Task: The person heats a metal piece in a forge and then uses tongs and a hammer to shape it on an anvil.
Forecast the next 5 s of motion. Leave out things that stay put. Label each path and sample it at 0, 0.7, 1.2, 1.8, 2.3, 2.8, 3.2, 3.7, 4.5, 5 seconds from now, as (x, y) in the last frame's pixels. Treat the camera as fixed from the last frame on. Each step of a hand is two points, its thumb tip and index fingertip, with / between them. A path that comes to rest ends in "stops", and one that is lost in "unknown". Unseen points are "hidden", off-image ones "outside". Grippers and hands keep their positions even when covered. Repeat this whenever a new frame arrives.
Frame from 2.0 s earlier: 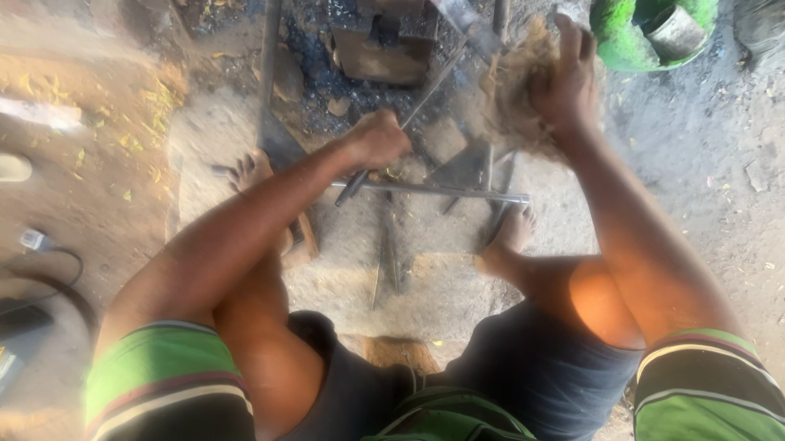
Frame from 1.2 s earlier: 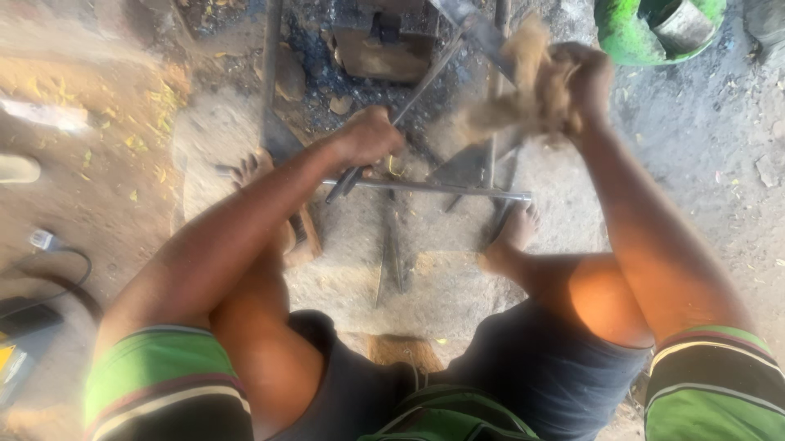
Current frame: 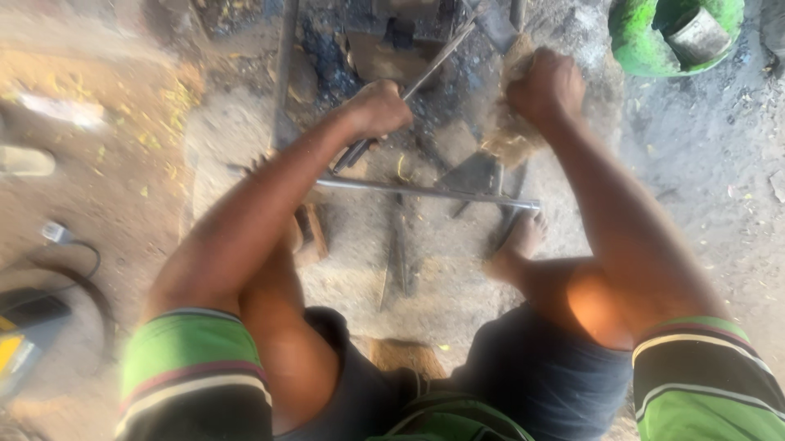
long metal tongs: (413, 88) (399, 68) (377, 55) (387, 70) (406, 90) (427, 105) (437, 108) (439, 130) (435, 118) (425, 120)
brown burlap rag: (515, 113) (482, 98) (467, 94) (480, 109) (495, 120) (525, 119) (547, 119) (557, 126) (549, 129) (533, 124)
left hand: (402, 120)/(391, 108) (404, 85)/(385, 90) (382, 63)/(368, 66) (383, 85)/(370, 92) (394, 109)/(382, 112) (414, 135)/(402, 135) (419, 140)/(407, 138) (428, 155)/(415, 153) (423, 154)/(410, 151) (413, 148)/(404, 146)
right hand: (524, 81)/(529, 73) (500, 57)/(511, 27) (489, 44)/(493, 27) (494, 68)/(503, 51) (499, 91)/(510, 76) (535, 100)/(539, 89) (545, 103)/(551, 93) (561, 103)/(561, 103) (549, 112)/(557, 102) (535, 104)/(545, 91)

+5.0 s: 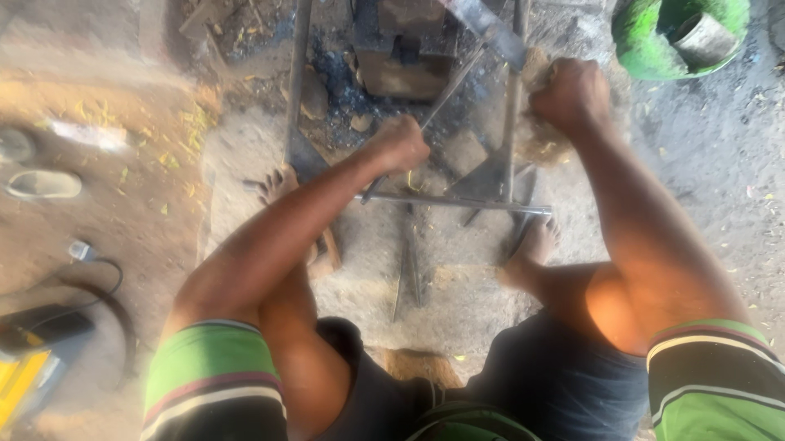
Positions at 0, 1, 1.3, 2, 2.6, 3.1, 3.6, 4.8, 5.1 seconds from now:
long metal tongs: (430, 118) (415, 96) (402, 100) (392, 90) (382, 97) (402, 94) (401, 81) (428, 106) (430, 103)
flat metal blade: (485, 25) (484, 17) (464, 17) (460, 21) (445, 22) (463, 16) (470, 14) (482, 21) (490, 23)
brown burlap rag: (540, 118) (522, 100) (515, 111) (494, 105) (482, 101) (501, 107) (518, 111) (552, 116) (558, 113)
left hand: (420, 146)/(411, 144) (402, 126)/(394, 130) (393, 126)/(384, 129) (382, 122)/(373, 124) (376, 122)/(368, 126) (394, 120)/(379, 123) (400, 107)/(386, 114) (422, 131)/(416, 134) (424, 136)/(418, 147)
right hand: (541, 98)/(551, 84) (524, 79)/(547, 45) (521, 87)/(534, 73) (505, 75)/(521, 29) (493, 71)/(508, 32) (510, 79)/(527, 48) (524, 88)/(540, 59) (555, 89)/(573, 57) (560, 94)/(576, 59)

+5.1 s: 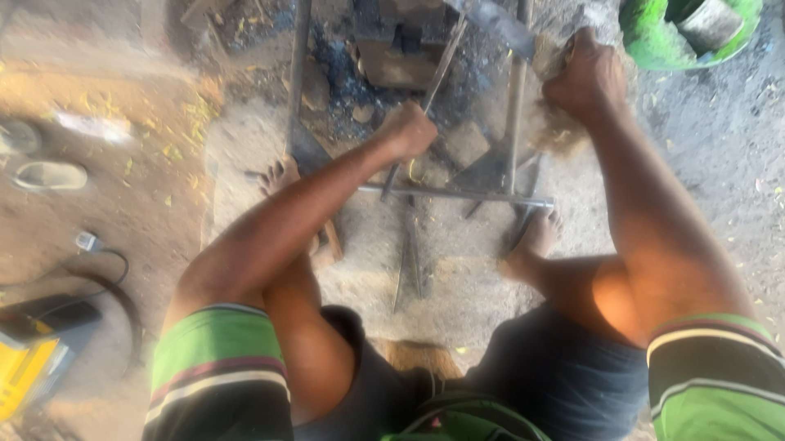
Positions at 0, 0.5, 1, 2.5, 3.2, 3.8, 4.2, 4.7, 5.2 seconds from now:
long metal tongs: (429, 98) (438, 104) (446, 108) (434, 79) (432, 78) (454, 110) (442, 106) (446, 94) (437, 89)
flat metal blade: (489, 18) (497, 20) (502, 25) (509, 20) (518, 18) (526, 37) (519, 34) (528, 26) (516, 22)
brown burlap rag: (557, 108) (567, 110) (573, 107) (544, 120) (552, 114) (591, 129) (586, 123) (582, 117) (572, 109)
left hand: (424, 131)/(418, 142) (429, 141)/(419, 141) (446, 140)/(435, 150) (424, 102)/(412, 102) (423, 112)/(415, 107) (450, 128)/(430, 121) (436, 133)/(426, 132) (437, 124)/(430, 130) (428, 121)/(421, 122)
right hand: (559, 88)/(575, 53) (569, 87)/(586, 50) (579, 83)/(595, 47) (553, 99)/(572, 73) (559, 88)/(578, 57) (596, 100)/(616, 59) (593, 97)/(612, 60) (588, 90)/(613, 49) (576, 86)/(601, 44)

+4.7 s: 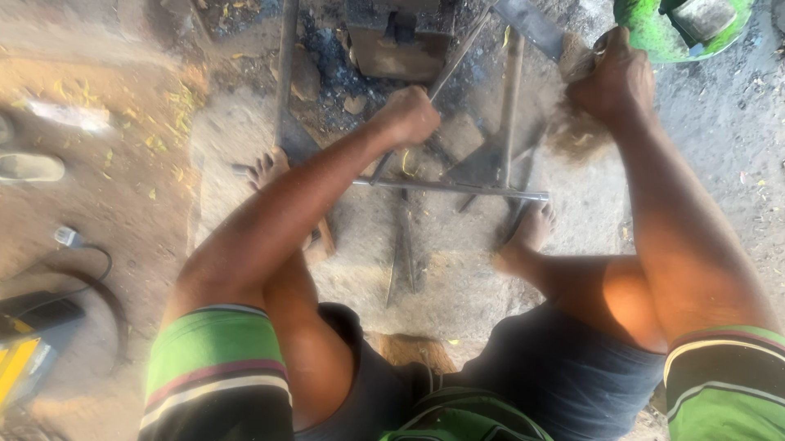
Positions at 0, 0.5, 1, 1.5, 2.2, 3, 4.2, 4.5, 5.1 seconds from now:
long metal tongs: (438, 87) (429, 82) (416, 85) (408, 76) (398, 69) (410, 76) (432, 89) (435, 95) (447, 107)
flat metal blade: (522, 18) (511, 13) (493, 9) (494, 12) (488, 15) (500, 17) (515, 20) (517, 23) (528, 36)
brown burlap rag: (575, 113) (566, 105) (554, 100) (543, 102) (522, 100) (531, 101) (571, 109) (575, 111) (586, 130)
left hand: (429, 118)/(422, 124) (420, 115)/(412, 115) (409, 112)/(403, 116) (402, 108)/(393, 108) (393, 96)/(382, 88) (405, 106)/(396, 109) (425, 124)/(412, 124) (430, 125)/(419, 130) (447, 130)/(428, 138)
right hand: (581, 85)/(608, 43) (570, 81)/(596, 38) (564, 76)/(581, 31) (547, 76)/(571, 35) (527, 73)/(548, 35) (540, 81)/(563, 35) (574, 82)/(600, 32) (585, 82)/(611, 27) (600, 104)/(619, 63)

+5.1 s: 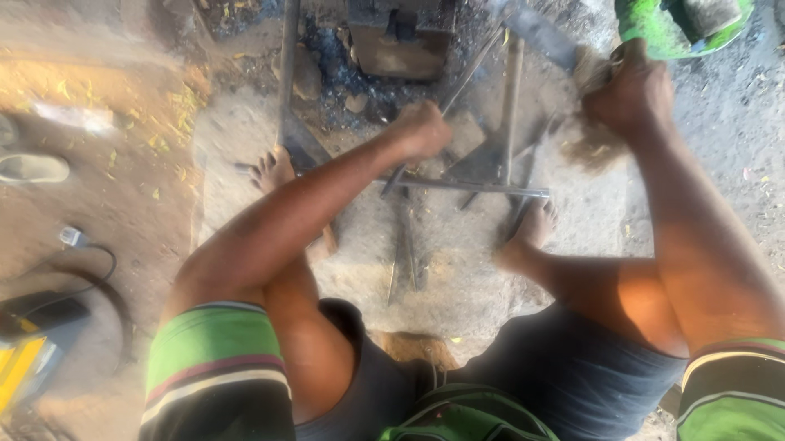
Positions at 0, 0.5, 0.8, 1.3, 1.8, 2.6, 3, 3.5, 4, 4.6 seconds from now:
long metal tongs: (450, 102) (438, 94) (430, 83) (415, 72) (397, 58) (429, 83) (437, 101) (433, 75) (427, 81) (432, 88)
flat metal blade: (532, 28) (517, 24) (507, 22) (498, 22) (495, 20) (509, 21) (516, 31) (519, 21) stops
brown burlap rag: (591, 123) (570, 125) (545, 123) (521, 126) (510, 126) (556, 122) (579, 126) (559, 114) (556, 111) (571, 109)
left hand: (451, 124)/(432, 133) (426, 123)/(416, 124) (419, 112)/(411, 115) (400, 102)/(390, 105) (389, 83)/(375, 85) (419, 106)/(408, 112) (425, 129)/(415, 129) (423, 103)/(415, 107) (418, 110)/(408, 112) (426, 120)/(415, 124)
right hand: (606, 96)/(625, 54) (576, 99)/(593, 72) (556, 108)/(572, 76) (532, 108)/(552, 75) (520, 94)/(535, 58) (560, 99)/(581, 53) (577, 108)/(602, 56) (564, 89)/(585, 43) (561, 84)/(578, 40) (575, 80)/(595, 31)

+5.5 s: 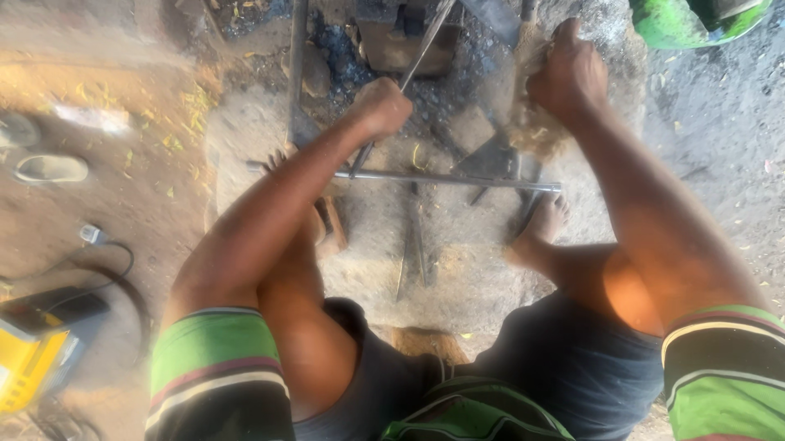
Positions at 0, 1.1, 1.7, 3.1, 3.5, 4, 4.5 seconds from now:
long metal tongs: (410, 74) (403, 70) (396, 70) (399, 59) (400, 63) (412, 70) (428, 75)
flat metal blade: (493, 15) (489, 14) (459, 3) (472, 5) (470, 6) (479, 3) (507, 8)
brown burlap rag: (534, 105) (524, 102) (495, 98) (493, 95) (493, 99) (513, 100) (547, 101)
left hand: (403, 108)/(395, 109) (401, 95)/(386, 103) (403, 85)/(387, 106) (393, 86)/(383, 96) (400, 89)/(386, 98) (408, 98)/(395, 102) (421, 108)/(408, 115)
right hand: (543, 78)/(560, 40) (528, 81)/(551, 37) (506, 66)/outside (505, 59)/(532, 8) (509, 64)/(535, 10) (521, 69)/(542, 28) (553, 75)/(572, 30)

